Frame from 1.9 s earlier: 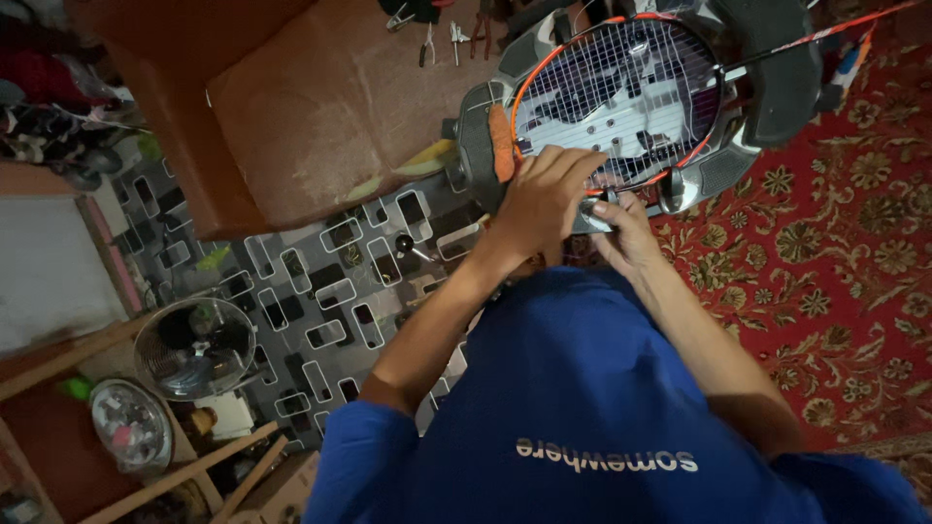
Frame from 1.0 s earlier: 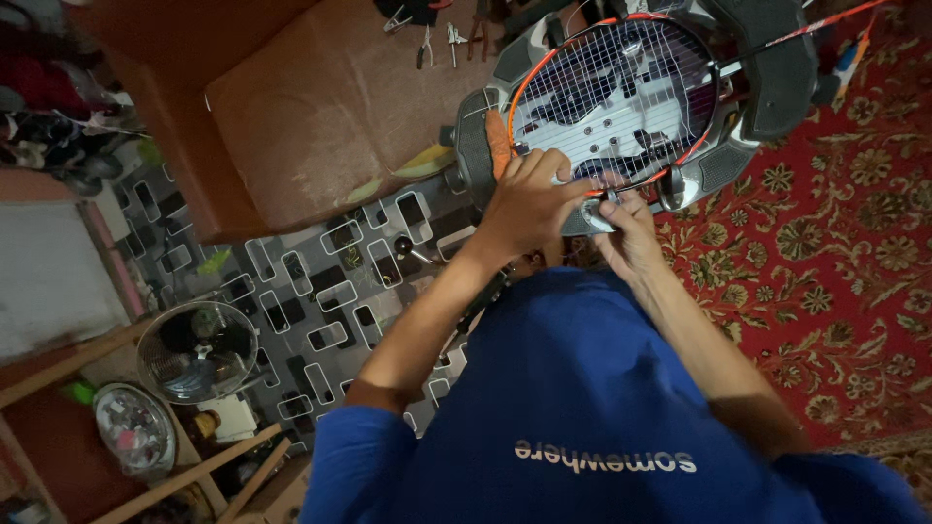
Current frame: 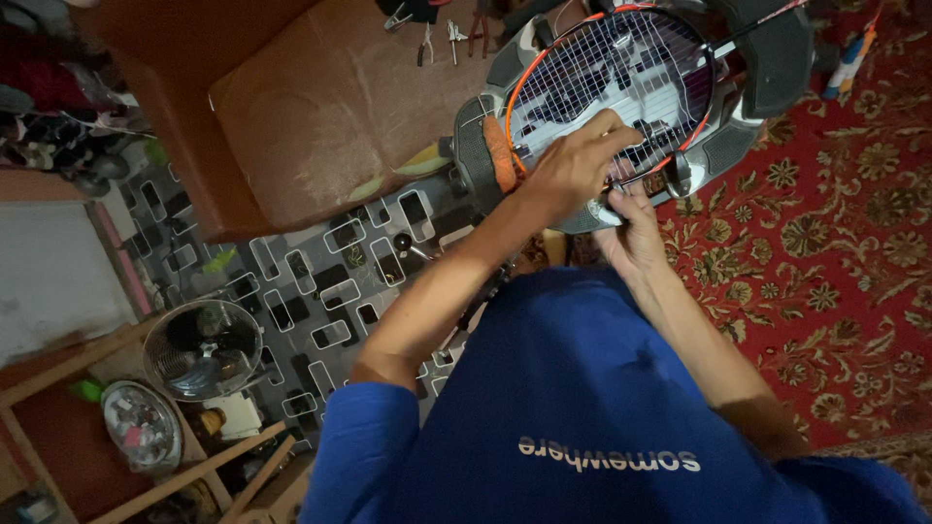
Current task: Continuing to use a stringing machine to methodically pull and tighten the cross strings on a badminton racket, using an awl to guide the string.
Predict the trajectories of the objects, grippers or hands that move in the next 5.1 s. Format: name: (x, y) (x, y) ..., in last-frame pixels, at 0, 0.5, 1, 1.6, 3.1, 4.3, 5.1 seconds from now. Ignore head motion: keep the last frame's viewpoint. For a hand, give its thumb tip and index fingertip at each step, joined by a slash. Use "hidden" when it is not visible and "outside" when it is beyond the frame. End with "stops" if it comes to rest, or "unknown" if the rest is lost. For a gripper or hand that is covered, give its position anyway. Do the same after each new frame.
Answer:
thin white racket string: (626, 157) (646, 120) (673, 98) (596, 192) (599, 181) (586, 108) (615, 162)
left hand: (616, 154)/(644, 153) (642, 144)/(641, 148) (640, 117)/(644, 117) (560, 208)/(572, 211) (563, 198)/(563, 199) (541, 70)/(538, 58) (599, 179)/(592, 182)
right hand: (608, 198)/(617, 171) (596, 238)/(610, 221) (675, 132)/(665, 148) (633, 187)/(679, 192) (642, 165)/(683, 193) (689, 167)/(635, 173) (684, 171)/(633, 170)

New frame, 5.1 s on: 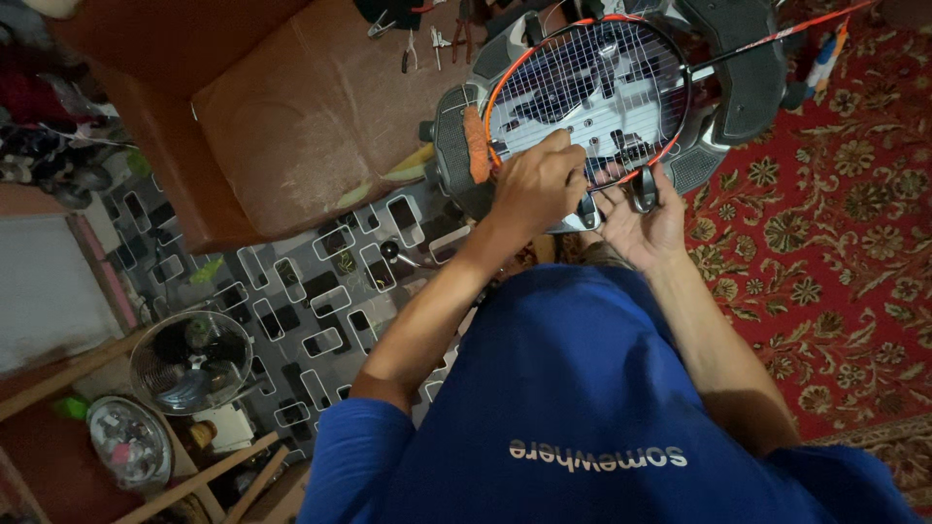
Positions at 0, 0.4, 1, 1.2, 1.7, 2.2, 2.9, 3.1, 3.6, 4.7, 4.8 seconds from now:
thin white racket string: (594, 166) (595, 167) (609, 174) (613, 173) (623, 171) (633, 162) (632, 155) (631, 164) (624, 171) stops
left hand: (579, 183)/(572, 186) (582, 182)/(579, 187) (608, 199)/(601, 188) (613, 199)/(605, 188) (632, 202)/(625, 177) (634, 173)/(638, 174) (608, 135)/(620, 140) (603, 163)/(614, 171) (604, 174)/(610, 163) (607, 183)/(603, 172) (611, 182)/(609, 173)
right hand: (662, 174)/(613, 173) (660, 176)/(610, 174) (658, 178)/(614, 179) (657, 178)/(614, 181) (656, 181)/(618, 184) (656, 174)/(632, 181) (754, 195)/(692, 216) (750, 178)/(681, 188) (749, 145)/(662, 175) (739, 140)/(660, 168) (741, 140)/(661, 166)

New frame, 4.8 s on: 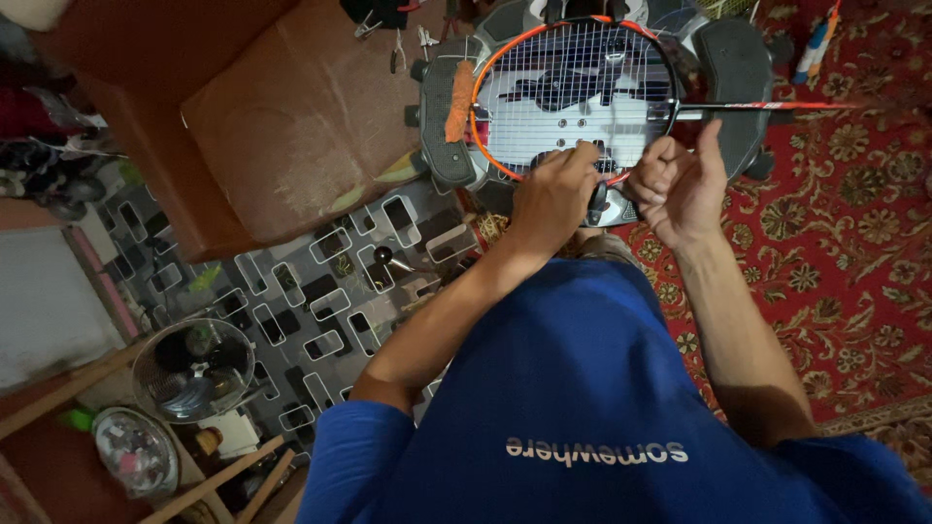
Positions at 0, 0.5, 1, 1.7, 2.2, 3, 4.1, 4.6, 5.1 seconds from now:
thin white racket string: (612, 172) (605, 172) (605, 172) (609, 171) (618, 170) (639, 167) (622, 179) (622, 180) (614, 179)
left hand: (600, 181)/(598, 172) (581, 177)/(590, 171) (581, 175)/(595, 170) (594, 177)/(612, 171) (596, 172)/(611, 183) (638, 165)/(636, 177) (588, 179)/(593, 164) (595, 180)/(598, 166) (598, 181)/(594, 171)
right hand: (729, 135)/(650, 164) (719, 147)/(642, 171) (719, 156)/(645, 173) (724, 158)/(647, 171) (729, 162)/(649, 170) (723, 176)/(643, 187) (743, 176)/(658, 176) (745, 173)/(663, 172) (749, 168)/(672, 171)

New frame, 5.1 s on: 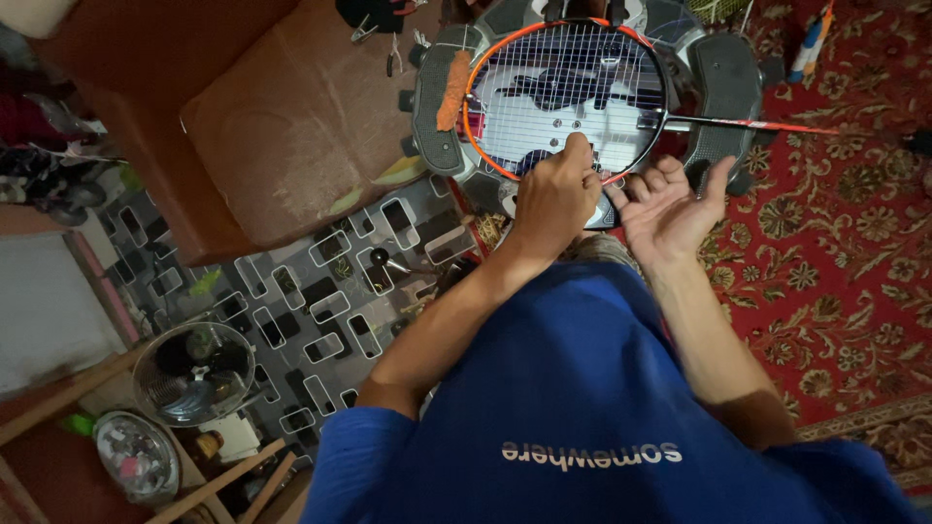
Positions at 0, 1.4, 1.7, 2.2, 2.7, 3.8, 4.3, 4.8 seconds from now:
thin white racket string: (604, 179) (617, 169) (620, 166) (607, 176) (611, 174) (621, 170) (605, 149) (593, 161)
left hand: (589, 181)/(584, 171) (599, 139)/(618, 153) (598, 153)/(626, 158) (603, 157)/(627, 149) (608, 160)/(634, 153) (615, 159)/(647, 145) (561, 118)/(558, 77) (548, 163)/(547, 129)
right hand: (736, 167)/(661, 170) (639, 197)/(649, 188) (635, 196)/(653, 181) (606, 191)/(647, 167) (608, 190)/(649, 164) (616, 189)/(629, 180) (652, 196)/(645, 196) (633, 177)/(662, 163)

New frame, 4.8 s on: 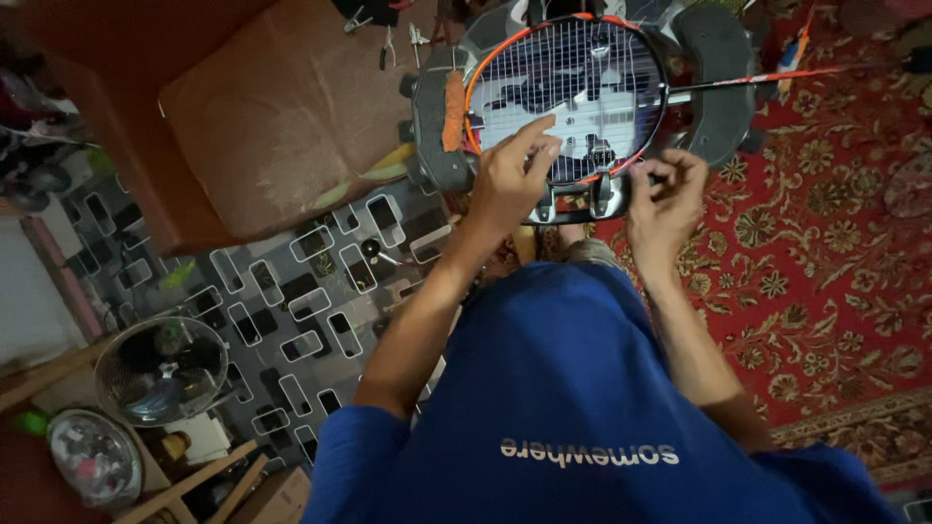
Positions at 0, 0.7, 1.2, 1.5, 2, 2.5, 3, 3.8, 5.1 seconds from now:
orange and black badminton racket: (566, 100) (566, 100) (566, 100) (566, 100) (566, 100) (566, 100) (566, 100) (577, 154) (581, 101)
grey stringing machine turntable: (584, 106) (584, 106) (584, 106) (584, 106) (584, 106) (584, 106) (584, 106) (580, 157) (580, 110)
thin white racket string: (600, 157) (623, 181) (627, 167) (629, 165) (631, 172) (613, 195) (573, 294) (480, 462) (575, 254)
left hand: (557, 157)/(557, 123) (446, 176)/(438, 150) (440, 188)/(422, 168) (509, 194)/(507, 195) (505, 193)/(512, 191) (540, 201)/(538, 203) (561, 295)/(575, 289) (483, 484)/(483, 471) (562, 256)/(573, 247)
right hand: (636, 175)/(666, 163) (679, 210)/(698, 235) (648, 175)/(649, 193) (654, 162)/(664, 191) (656, 176)/(664, 208) (642, 231)/(639, 243) (609, 371)/(604, 371) (597, 470)/(601, 410) (581, 298)/(576, 301)

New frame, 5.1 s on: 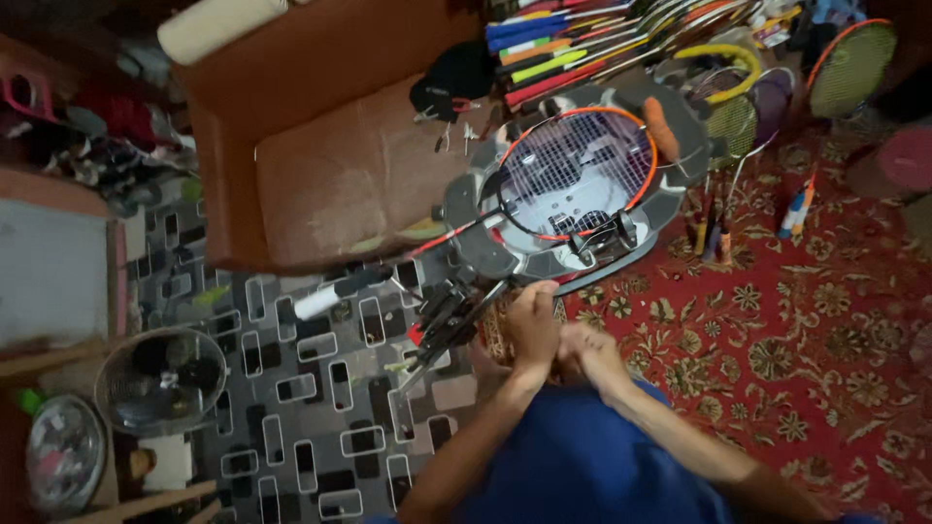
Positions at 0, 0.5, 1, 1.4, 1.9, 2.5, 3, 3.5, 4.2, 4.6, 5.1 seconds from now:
thin white racket string: (559, 303) (525, 275) (513, 274) (517, 253) (504, 296) (476, 313) (471, 320) (488, 325) (489, 328) (492, 322) (495, 316)
red and black crank tensioner: (444, 317) (444, 317) (444, 317) (444, 317) (446, 320) (477, 297) (471, 301) (484, 306) (483, 315) stops
left hand: (545, 297)/(557, 293) (510, 316)/(521, 322) (479, 319)/(487, 322) (417, 275)/(420, 295) (418, 327)/(439, 303) (456, 294)/(458, 288) (442, 298)/(453, 275) (437, 346)/(444, 342) (446, 336)/(461, 354) (453, 342)/(459, 345) (448, 332)/(466, 343)
right hand: (562, 348)/(556, 351) (535, 267)/(530, 254) (536, 268)/(534, 258) (534, 268)/(530, 258) (497, 316)/(499, 316) (468, 345)/(474, 339) (465, 342)/(476, 344) (501, 338)/(492, 339) (502, 331)/(492, 335) (505, 320)/(498, 328) (508, 313)/(504, 322)

